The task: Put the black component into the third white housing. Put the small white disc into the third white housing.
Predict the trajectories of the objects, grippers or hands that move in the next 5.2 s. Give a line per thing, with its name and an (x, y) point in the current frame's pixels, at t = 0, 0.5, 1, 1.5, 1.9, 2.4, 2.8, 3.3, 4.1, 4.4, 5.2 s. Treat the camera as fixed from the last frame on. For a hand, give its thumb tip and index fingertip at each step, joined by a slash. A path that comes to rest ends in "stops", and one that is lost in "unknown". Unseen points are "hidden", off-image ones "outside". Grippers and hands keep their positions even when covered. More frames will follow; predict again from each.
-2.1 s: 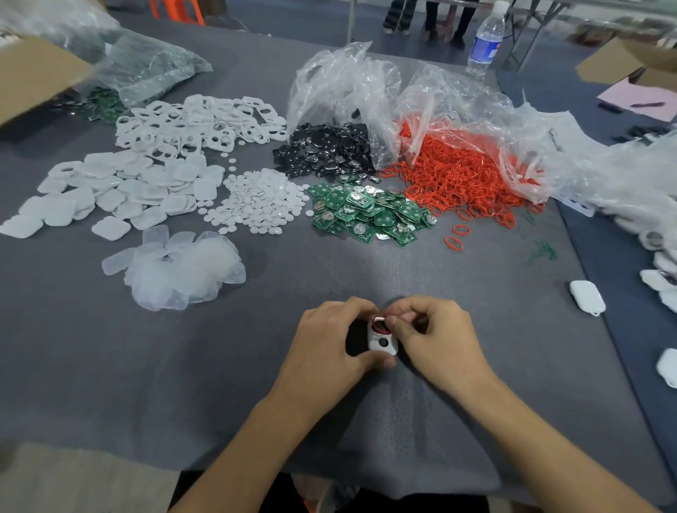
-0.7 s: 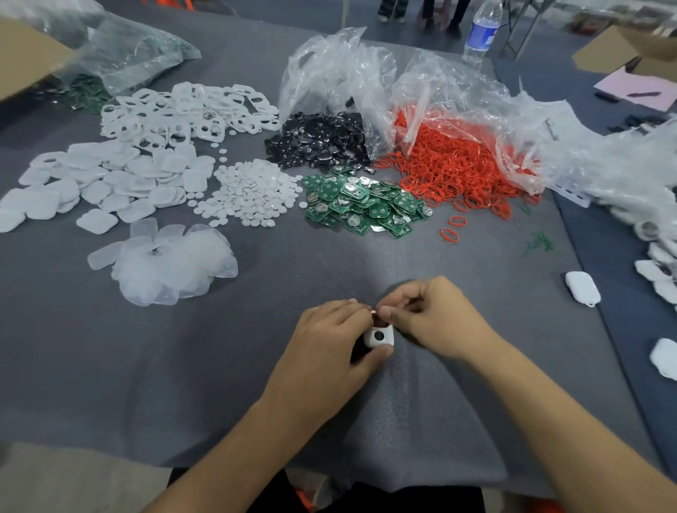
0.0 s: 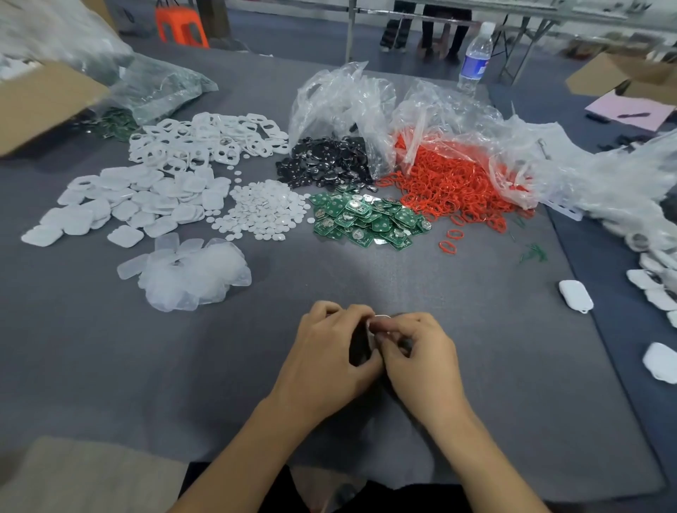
white plastic housing: (376, 332) (384, 339) (384, 339) (384, 339) (384, 339) (384, 339) (381, 335) (385, 336) (387, 339) (385, 339) (397, 332)
black oval component: hidden hidden hidden (317, 170) (363, 229) (398, 296) (401, 319) (380, 326) (386, 329) (382, 332) hidden
left hand: (380, 346)/(379, 321) (347, 240)/(351, 237) (319, 170)/(321, 174) (313, 177)/(312, 164) (361, 240)/(359, 212) (385, 307)/(391, 284) (410, 363)/(380, 312) (410, 365)/(388, 315) (409, 367)/(394, 316) (408, 366)/(387, 316) (257, 239)/(259, 228)
right hand: (381, 336)/(369, 322) (359, 239)/(346, 232) (335, 168)/(330, 171) (324, 167)/(320, 163) (373, 236)/(362, 220) (408, 302)/(396, 284) (401, 330)/(399, 314) (397, 331)/(384, 325) (388, 328)/(388, 319) (394, 334)/(384, 319) (279, 236)/(280, 234)

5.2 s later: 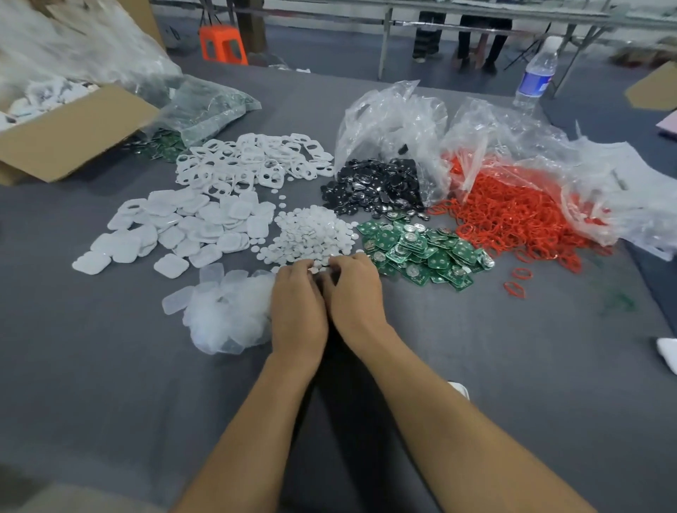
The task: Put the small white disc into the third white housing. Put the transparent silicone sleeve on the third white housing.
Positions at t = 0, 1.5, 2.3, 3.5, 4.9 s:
white plastic housing: (460, 390) (446, 404) (447, 405) (451, 407) (452, 413)
small white disc: hidden (473, 415) (457, 422) (458, 424) (443, 419)
left hand: (305, 275)/(306, 261) (475, 445)/(450, 347) (470, 447)/(445, 354) (464, 439)/(454, 369) (274, 323)/(270, 315)
right hand: (328, 271)/(328, 268) (464, 424)/(471, 414) (461, 418)/(457, 418) (477, 451)/(459, 431) (305, 302)/(298, 291)

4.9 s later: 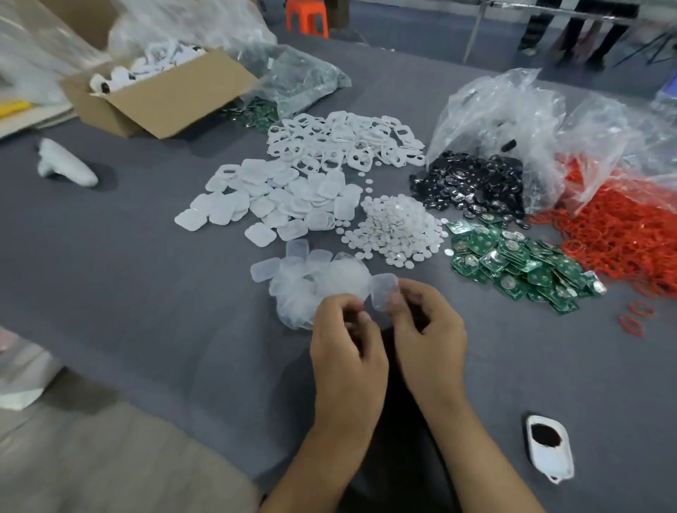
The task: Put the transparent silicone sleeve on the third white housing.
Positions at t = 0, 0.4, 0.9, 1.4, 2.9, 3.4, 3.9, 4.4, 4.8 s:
transparent silicone sleeve: (384, 292) (455, 351) (559, 428) (563, 437) (540, 440) (541, 445) stops
left hand: (363, 312)/(364, 303) (452, 352)/(427, 318) (569, 439)/(549, 409) (574, 502)/(554, 398) (565, 486)/(554, 442) (568, 490)/(550, 461) (584, 502)/(549, 464) (585, 506)/(548, 447) (581, 505)/(543, 448)
right hand: (396, 296)/(392, 284) (471, 362)/(468, 344) (584, 454)/(589, 445) (597, 455)/(596, 459) (563, 460)/(555, 449) (571, 468)/(557, 457) (562, 448)/(564, 445) (570, 460)/(557, 444) (553, 461)/(553, 446)

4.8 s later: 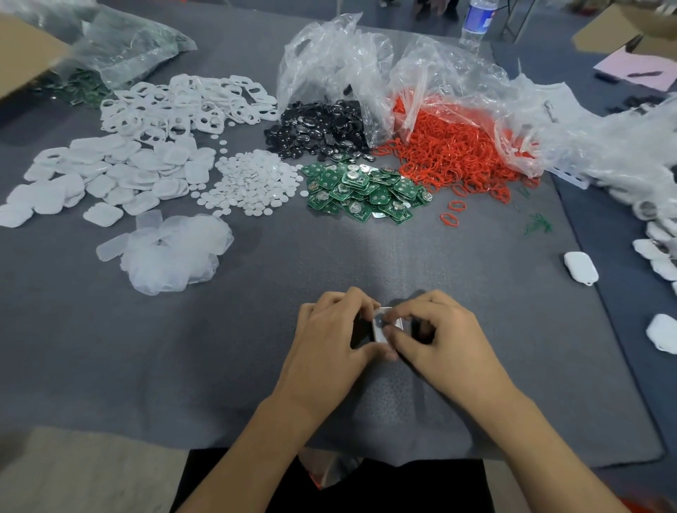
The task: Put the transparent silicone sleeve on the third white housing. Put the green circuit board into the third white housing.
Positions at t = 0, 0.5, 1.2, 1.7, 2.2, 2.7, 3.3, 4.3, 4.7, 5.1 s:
green circuit board: hidden hidden hidden (360, 206) (388, 239) (390, 291) (392, 309) (405, 312) (387, 322) (387, 322)
left hand: (404, 354)/(372, 323) (401, 354)/(371, 319) (363, 243)/(366, 229) (350, 206)/(349, 197) (378, 242)/(379, 228) (389, 303)/(381, 289) (397, 331)/(389, 297) (406, 365)/(372, 264) (400, 349)/(367, 262) (401, 349)/(371, 264)
right hand: (390, 332)/(385, 320) (392, 330)/(382, 313) (376, 246)/(374, 236) (368, 213)/(367, 209) (398, 250)/(396, 238) (403, 286)/(404, 268) (402, 304)/(394, 292) (409, 326)/(406, 309) (398, 339)/(393, 323) (392, 337)/(389, 321)

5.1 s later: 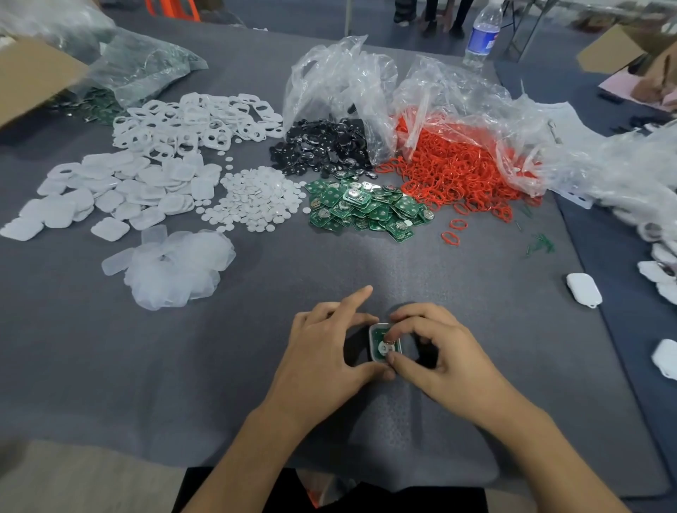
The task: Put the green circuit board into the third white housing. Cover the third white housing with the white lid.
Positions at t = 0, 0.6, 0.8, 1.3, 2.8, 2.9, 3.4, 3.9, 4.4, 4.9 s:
white plastic lid: hidden hidden hidden hidden hidden hidden (164, 194) (164, 196) (189, 196) (342, 287)
left hand: (398, 370)/(369, 284) (395, 366)/(375, 294) (394, 365)/(375, 295) (395, 368)/(377, 299) (170, 270)/(170, 260) (149, 247)/(154, 236) (160, 207)/(168, 208) (150, 206)/(155, 192) (167, 193)/(175, 182) (322, 297)/(329, 259)
right hand: (390, 357)/(387, 342) (392, 358)/(386, 344) (393, 359)/(387, 344) (389, 353)/(385, 338) (189, 278)/(186, 257) (167, 252)/(163, 240) (173, 191)/(175, 192) (182, 208)/(177, 212) (194, 185)/(181, 172) (368, 290)/(355, 264)

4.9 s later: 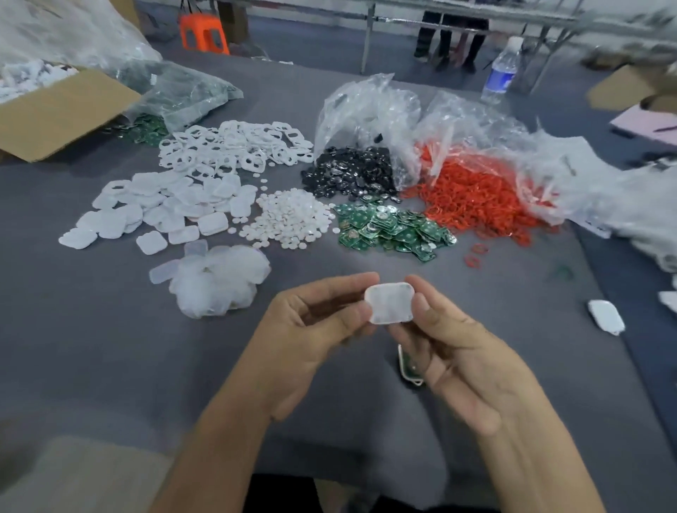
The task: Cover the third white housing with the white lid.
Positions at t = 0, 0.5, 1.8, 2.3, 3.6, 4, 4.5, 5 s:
white plastic lid: (389, 303) (425, 329) (430, 367) (434, 433) (439, 361) (426, 362) (457, 374) (457, 374)
left hand: (371, 311)/(377, 276) (415, 328)/(416, 308) (418, 370)/(422, 353) (443, 440)/(427, 380) (430, 396)/(413, 338) (420, 391)/(409, 335) (420, 387)/(408, 330) (416, 381)/(404, 328)
right hand: (414, 306)/(401, 281) (436, 348)/(437, 325) (419, 394)/(442, 359) (432, 462)/(423, 402) (438, 389)/(430, 342) (430, 386)/(418, 347) (426, 381)/(421, 357) (423, 378)/(421, 363)

